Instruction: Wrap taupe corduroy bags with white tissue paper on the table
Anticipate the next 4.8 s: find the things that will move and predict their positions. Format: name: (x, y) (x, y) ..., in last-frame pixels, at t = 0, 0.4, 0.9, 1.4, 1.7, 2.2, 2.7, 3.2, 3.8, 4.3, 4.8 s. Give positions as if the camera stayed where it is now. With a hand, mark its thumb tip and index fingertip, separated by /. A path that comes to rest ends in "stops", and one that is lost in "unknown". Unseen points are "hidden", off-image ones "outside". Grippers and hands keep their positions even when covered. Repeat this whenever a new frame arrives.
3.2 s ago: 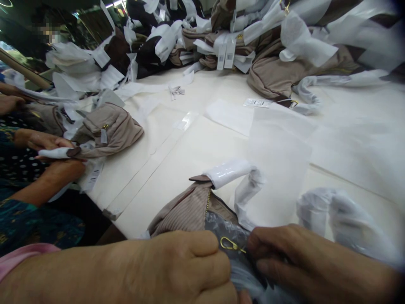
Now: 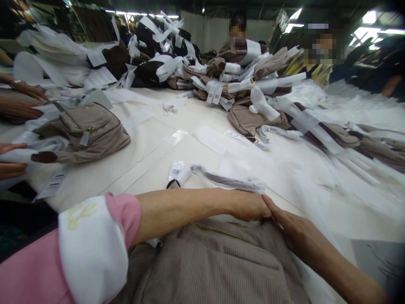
taupe corduroy bag: (221, 266) (217, 266) (192, 258) (186, 257) (200, 275) (223, 273) (222, 291) outside outside outside (217, 286)
folded white tissue strip: (320, 203) (320, 203) (320, 203) (320, 203) (320, 203) (320, 203) (347, 201) outside outside outside outside
left hand: (259, 219)/(258, 224) (229, 221)/(227, 225) (204, 214)/(206, 217) (175, 183)/(173, 191) (181, 186)/(187, 189) (188, 294)/(226, 269) outside/(224, 266) outside/(263, 280) outside/(227, 291) outside outside
right hand: (284, 222)/(268, 195) (290, 231)/(271, 210) (211, 225)/(212, 234) (212, 234)/(217, 243) (212, 227)/(219, 236) (221, 201)/(226, 207) (342, 237)/(334, 232) outside/(243, 287) outside outside outside

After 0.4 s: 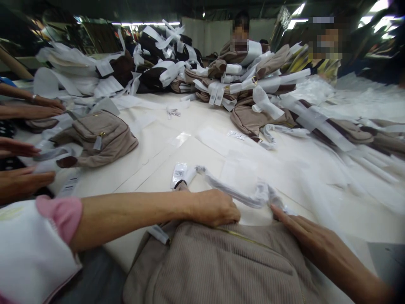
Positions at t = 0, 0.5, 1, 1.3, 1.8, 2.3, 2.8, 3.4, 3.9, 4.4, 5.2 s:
taupe corduroy bag: (221, 266) (197, 258) (191, 256) (205, 274) (227, 273) (225, 289) outside outside outside (221, 285) (232, 294)
folded white tissue strip: (323, 198) (323, 198) (323, 198) (323, 198) (323, 198) (358, 201) outside outside outside outside outside
left hand: (233, 222)/(231, 225) (209, 215)/(210, 217) (180, 184)/(178, 192) (185, 187)/(191, 190) (194, 293)/(231, 269) outside/(229, 266) outside/(265, 278) outside/(230, 289) outside outside (196, 294)/(205, 288)
right hand: (298, 232)/(276, 211) (216, 226)/(216, 235) (216, 234)/(222, 244) (217, 227)/(224, 236) (225, 201)/(231, 208) (355, 239)/(347, 234) outside/(248, 286) outside outside outside outside

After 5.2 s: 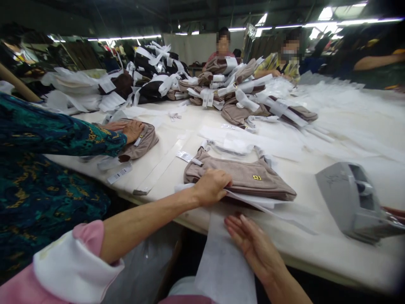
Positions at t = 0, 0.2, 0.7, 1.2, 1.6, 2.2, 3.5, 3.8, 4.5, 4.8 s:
taupe corduroy bag: (240, 177) (242, 177) (239, 180) (237, 181) (234, 181) (232, 183) (237, 185) (230, 176) (219, 175) (219, 171)
wide white tissue sheet: (221, 262) (221, 262) (221, 262) (221, 262) (221, 262) (221, 262) (218, 250) (242, 199) (232, 179) (234, 186)
folded white tissue strip: (250, 201) (252, 202) (250, 207) (249, 208) (238, 208) (236, 210) (183, 193) stops
left hand: (224, 192)/(228, 188) (225, 190)/(231, 185) (225, 200)/(238, 193) (223, 197)/(235, 194) (222, 198)/(234, 197) (222, 209)/(232, 206) (221, 207)/(233, 206) (218, 212)/(220, 206) (220, 187)/(219, 172) (219, 187)/(217, 168)
right hand: (241, 216)/(237, 215) (238, 199)/(242, 196) (233, 203)/(237, 201) (234, 218)/(237, 214) (251, 208)/(244, 199) (254, 215)/(242, 210) (239, 262)/(226, 253) (247, 191)/(240, 187) (236, 170)/(229, 159) (227, 173)/(227, 162)

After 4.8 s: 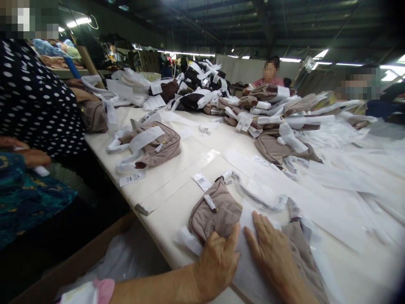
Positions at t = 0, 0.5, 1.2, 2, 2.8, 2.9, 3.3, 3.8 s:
taupe corduroy bag: (244, 236) (252, 242) (260, 250) (259, 256) (255, 250) (254, 248) (254, 248) (252, 246)
wide white tissue sheet: (253, 249) (253, 266) (264, 271) outside stops
left hand: (236, 255)/(240, 227) (260, 250)/(262, 234) (268, 233)/(271, 228) (241, 260)/(241, 246) (242, 268)/(244, 253) stops
right hand: (251, 233)/(254, 215) (251, 233)/(249, 219) (276, 233)/(279, 219) outside/(282, 292) (262, 274)/(266, 283) (261, 273)/(262, 275) (272, 246)/(264, 240) (261, 245)/(254, 244)

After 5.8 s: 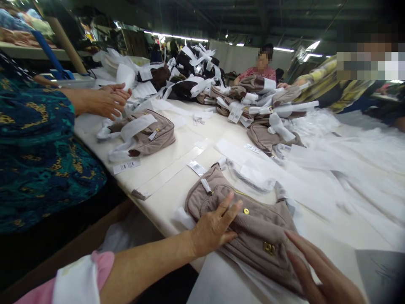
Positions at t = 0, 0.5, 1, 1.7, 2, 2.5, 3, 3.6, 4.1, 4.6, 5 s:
taupe corduroy bag: (247, 228) (244, 228) (246, 227) (250, 226) (252, 227) (250, 226) (251, 230) (246, 221) (238, 215) (238, 211) (247, 214)
wide white tissue sheet: (218, 283) (218, 283) (218, 283) (218, 283) (218, 283) (218, 283) (218, 283) (270, 266) (248, 223) (240, 225) (242, 230)
left hand: (234, 236)/(240, 203) (235, 236)/(242, 210) (237, 235)/(242, 216) (238, 233)/(245, 222) (233, 235)/(247, 228) (223, 249)/(227, 249) (223, 253)/(239, 260) (217, 264)/(225, 253) (227, 232)/(235, 216) (225, 227)/(235, 215) (247, 213)/(250, 208)

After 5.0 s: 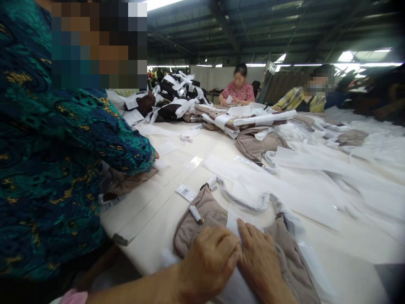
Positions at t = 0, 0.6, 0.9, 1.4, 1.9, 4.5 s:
taupe corduroy bag: (240, 249) (239, 243) (240, 243) (237, 235) (237, 242) (241, 261)
wide white tissue sheet: (239, 270) (251, 253) (249, 256) (253, 241) (252, 233) (239, 261)
left hand: (237, 252)/(241, 243) (247, 236)/(245, 233) (250, 236)/(245, 231) (249, 237)/(246, 230) (249, 238)/(246, 230) (231, 237)/(234, 237)
right hand: (237, 235)/(237, 224) (261, 209)/(251, 207) (252, 223)/(247, 225) (250, 184)/(250, 183) (262, 185)/(250, 183) (264, 287)/(242, 266)

